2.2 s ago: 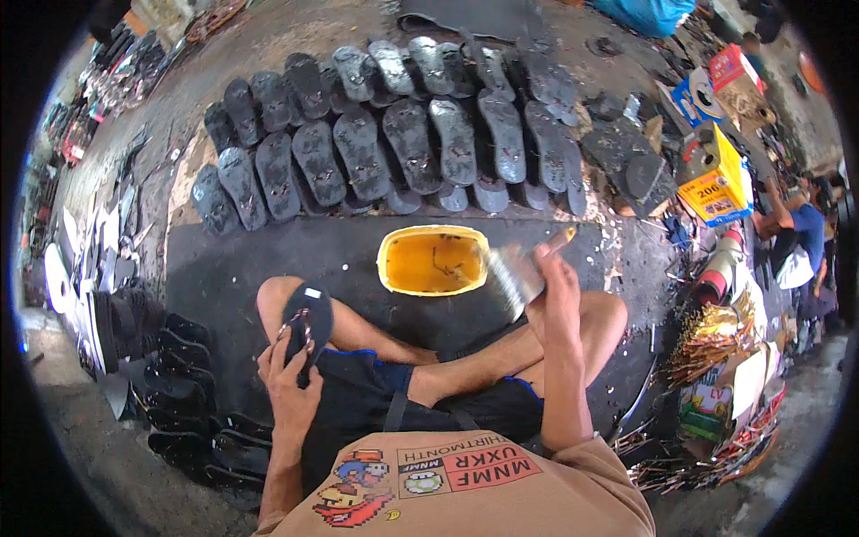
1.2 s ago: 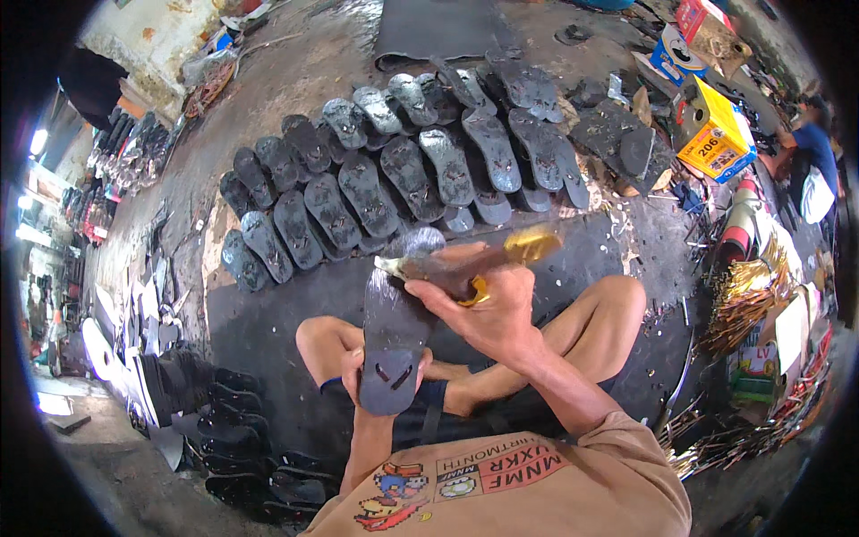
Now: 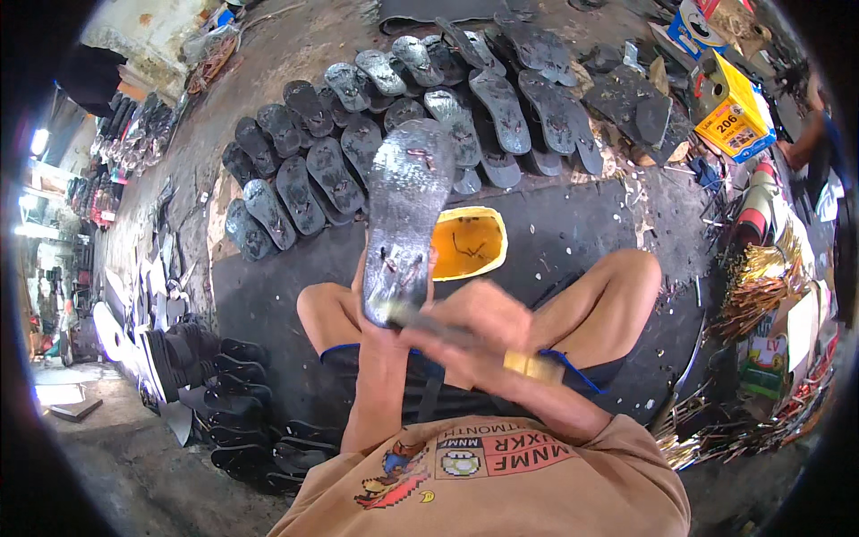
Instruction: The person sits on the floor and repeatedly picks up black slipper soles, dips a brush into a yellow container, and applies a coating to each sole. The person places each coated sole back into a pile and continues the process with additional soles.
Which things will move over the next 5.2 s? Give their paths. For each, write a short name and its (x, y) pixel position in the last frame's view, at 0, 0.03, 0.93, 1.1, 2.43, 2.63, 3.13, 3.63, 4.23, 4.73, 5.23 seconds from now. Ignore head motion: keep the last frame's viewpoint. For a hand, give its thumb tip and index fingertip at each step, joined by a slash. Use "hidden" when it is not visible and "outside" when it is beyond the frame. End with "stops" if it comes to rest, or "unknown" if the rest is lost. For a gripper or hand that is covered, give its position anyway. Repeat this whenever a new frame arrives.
wide paint brush: (463, 341) (460, 339) (535, 185) (530, 181) (475, 248) (536, 209) (536, 189) (401, 254) (446, 216) (433, 361) (425, 274)
black slipper sole: (405, 222) (406, 220) (157, 159) (186, 170) (233, 156) stops
black slipper sole: hidden hidden hidden hidden (211, 352) (342, 334) (336, 319) (402, 268) (399, 287) (387, 230) (404, 219)
left hand: (367, 250)/(397, 228) (367, 251)/(397, 228) (165, 179)/(170, 169) (190, 182)/(192, 179) (235, 379)/(216, 373) (328, 369)/(306, 344) (351, 359)/(341, 337) (356, 297)/(400, 281) (354, 326)/(397, 299) (357, 262)/(383, 239) (373, 243)/(388, 216)
right hand: (428, 306)/(442, 281) (437, 290)/(451, 269) (504, 191)/(518, 186) (507, 187)/(523, 176) (484, 243)/(488, 232) (538, 198)/(538, 192) (557, 172)/(542, 174) (392, 272)/(401, 245) (420, 219)/(442, 187) (406, 345)/(409, 326) (397, 281)/(410, 268)

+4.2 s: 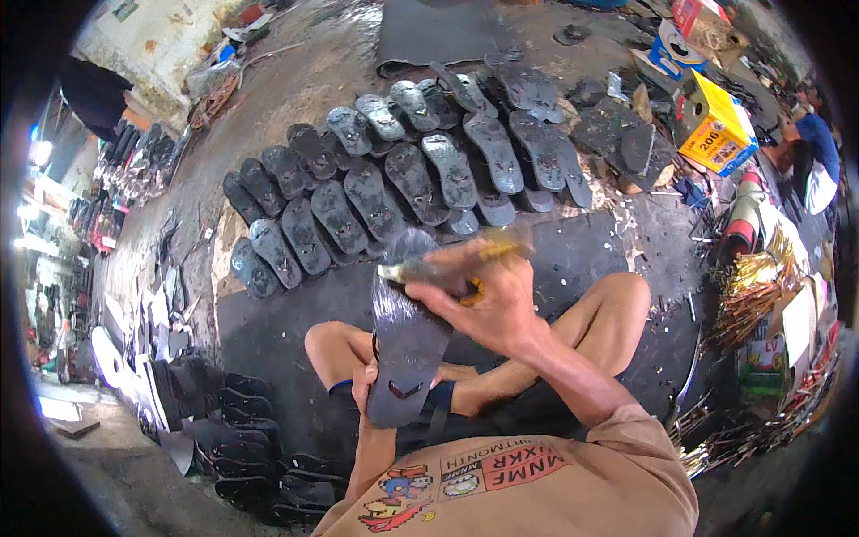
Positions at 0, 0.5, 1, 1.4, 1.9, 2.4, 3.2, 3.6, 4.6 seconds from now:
wide paint brush: (450, 264) (441, 394) (432, 317) (495, 281) (458, 352) (565, 170) (545, 243) (467, 288) (464, 248)
black slipper sole: (405, 329) (393, 276) (409, 266) (398, 260) (405, 266) (391, 311) (309, 220) stops
black slipper sole: hidden hidden hidden hidden hidden hidden hidden (241, 418) (380, 321)
left hand: (366, 366)/(405, 340) (367, 306)/(389, 284) (381, 288)/(394, 263) (369, 291)/(389, 265) (369, 310)/(402, 286) (359, 337)/(371, 311) (249, 383)/(243, 397) (220, 409)/(219, 418) (350, 352)/(387, 334)
right hand: (426, 267)/(445, 238) (416, 381)/(418, 363) (407, 323)/(418, 312) (436, 318)/(445, 303) (427, 361)/(433, 335) (518, 188)/(531, 181) (537, 242)/(549, 233) (478, 284)/(484, 276) (449, 279)/(457, 262)

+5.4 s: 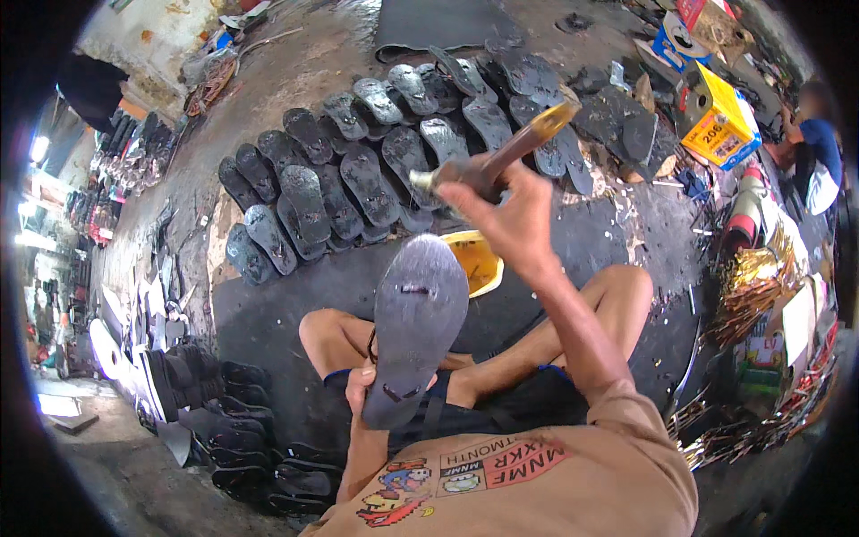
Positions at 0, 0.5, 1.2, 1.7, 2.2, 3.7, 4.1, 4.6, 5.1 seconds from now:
wide paint brush: (486, 164) (513, 218) (416, 404) (474, 303) (458, 266) (557, 247) (552, 214) (417, 249) (476, 234)
black slipper sole: (413, 329) (408, 292) (399, 237) (397, 226) (393, 229) (272, 229) stops
black slipper sole: hidden hidden hidden hidden hidden (230, 359) (321, 338) (402, 328) (398, 315)
left hand: (362, 363)/(404, 334) (358, 334)/(393, 305) (379, 261)/(383, 229) (366, 263)/(380, 234) (367, 263)/(382, 235) (239, 367)/(237, 364) (347, 381)/(336, 354) (359, 340)/(406, 321) (340, 354)/(398, 335)
right hand: (437, 211)/(452, 195) (476, 222)/(489, 209) (404, 366)/(403, 350) (436, 311)/(450, 295) (425, 292)/(438, 277) (554, 239)/(557, 234) (573, 188)/(556, 193) (395, 279)/(414, 258) (440, 234)/(467, 211)

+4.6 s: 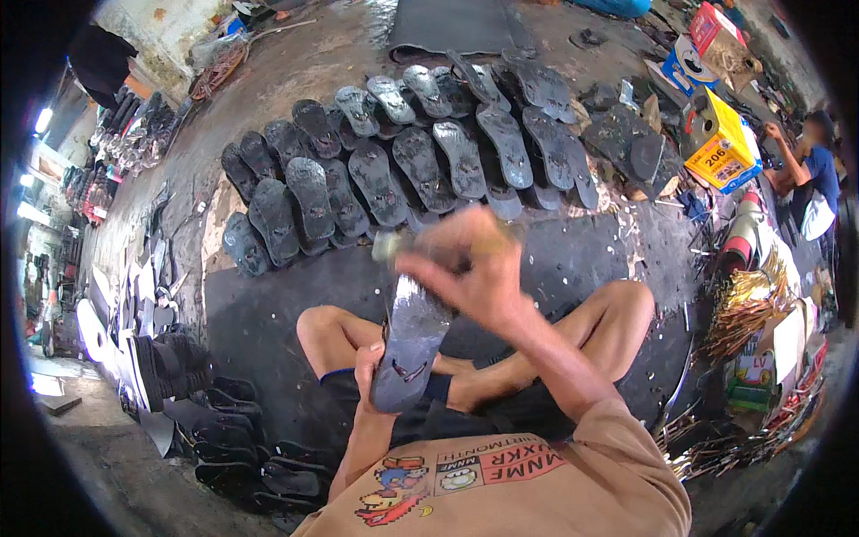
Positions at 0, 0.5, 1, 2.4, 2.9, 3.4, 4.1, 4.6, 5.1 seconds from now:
wide paint brush: (436, 250) (498, 239) (452, 390) (510, 245) (551, 222) (562, 237) (548, 251) (549, 228) (466, 212)
black slipper sole: (413, 329) (406, 316) (413, 273) (429, 240) (348, 166) (356, 179) stops
black slipper sole: hidden hidden hidden hidden hidden hidden (233, 490) (350, 347) (421, 318)
left hand: (364, 339)/(413, 322) (343, 352)/(403, 335) (394, 294)/(408, 275) (384, 275)/(417, 252) (330, 196)/(335, 187) (256, 318)/(245, 316) (225, 458)/(226, 477) (366, 387)/(355, 363) (370, 348)/(421, 333)
right hand: (412, 278)/(433, 259) (464, 236)/(491, 215) (427, 374)/(430, 353) (467, 262)/(486, 250) (518, 231)/(529, 231) (547, 241)/(554, 236) (549, 251)/(553, 253) (569, 210)/(550, 209) (431, 257)/(445, 235)

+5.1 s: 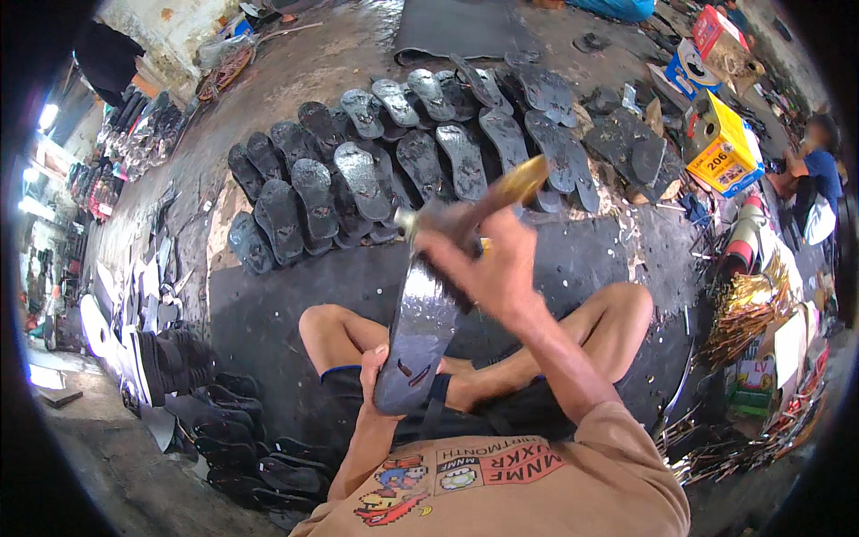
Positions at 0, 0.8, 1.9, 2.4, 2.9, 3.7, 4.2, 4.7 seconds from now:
wide paint brush: (467, 212) (512, 217) (506, 250) (446, 355) (512, 217) (616, 224) (487, 274) (536, 291)
black slipper sole: (421, 315) (413, 314) (419, 278) (408, 251) (442, 307) (401, 162) stops
black slipper sole: hidden hidden hidden hidden hidden hidden (221, 438) (320, 343)
left hand: (371, 344)/(422, 331) (345, 353)/(407, 334) (375, 282)/(397, 258) (378, 277)/(394, 250) (408, 297)/(426, 275) (352, 247)/(355, 239) (218, 423)/(218, 438) (332, 383)/(322, 363)
right hand: (432, 256)/(446, 234) (477, 227)/(495, 207) (420, 337)/(419, 325) (433, 323)/(437, 306) (480, 248)/(488, 235) (584, 221)/(588, 223) (486, 277)/(492, 270) (540, 274)/(542, 273)

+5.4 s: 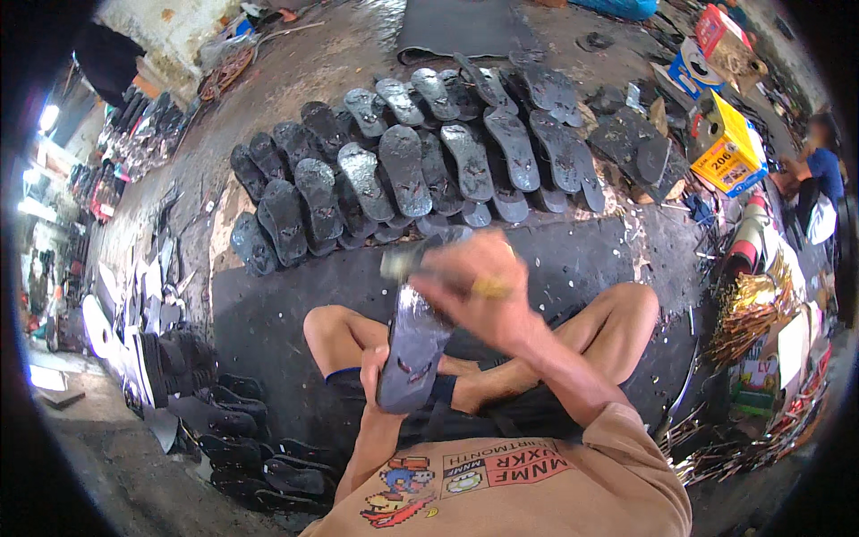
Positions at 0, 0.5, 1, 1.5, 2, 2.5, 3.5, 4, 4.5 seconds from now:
wide paint brush: (440, 273) (510, 230) (456, 390) (472, 276) (486, 334) (497, 333) (581, 202) (604, 210) (479, 280)
black slipper sole: (417, 326) (413, 315) (440, 270) (456, 261) (437, 245) (431, 237) (453, 149) (422, 159) (422, 159)
left hand: (372, 342)/(417, 325) (361, 355)/(407, 340) (393, 299)/(411, 267) (398, 276)/(416, 248) (379, 274)/(404, 245) (387, 254)/(402, 224) (445, 166)/(448, 165) (243, 377)/(242, 383) (214, 424)/(222, 425)
right hand: (425, 282)/(439, 267) (481, 222)/(499, 214) (436, 371)/(440, 350) (428, 326)/(436, 310) (452, 317)/(468, 297) (446, 357)/(455, 335) (558, 209)/(566, 205) (587, 207)/(593, 203) (496, 273)/(502, 266)

